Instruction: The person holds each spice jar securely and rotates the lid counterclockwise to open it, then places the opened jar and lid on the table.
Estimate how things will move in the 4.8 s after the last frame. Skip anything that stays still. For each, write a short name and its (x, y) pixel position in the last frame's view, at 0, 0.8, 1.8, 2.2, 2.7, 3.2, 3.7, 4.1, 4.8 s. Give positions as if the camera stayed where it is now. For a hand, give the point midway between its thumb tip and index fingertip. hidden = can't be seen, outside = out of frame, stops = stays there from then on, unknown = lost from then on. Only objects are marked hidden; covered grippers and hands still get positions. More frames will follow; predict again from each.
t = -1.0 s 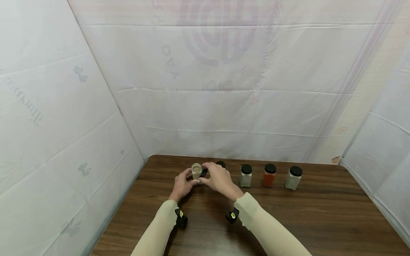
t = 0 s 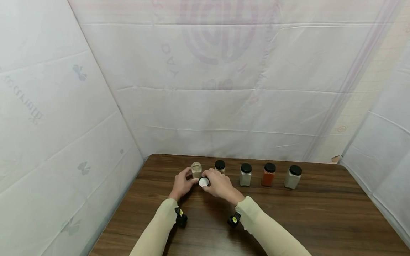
black jar lid with white lining: (204, 182) (199, 191) (197, 196) stops
right hand: (196, 183) (192, 191) (190, 196) (190, 197) (190, 197) (190, 197) (190, 196) (191, 194) (194, 192)

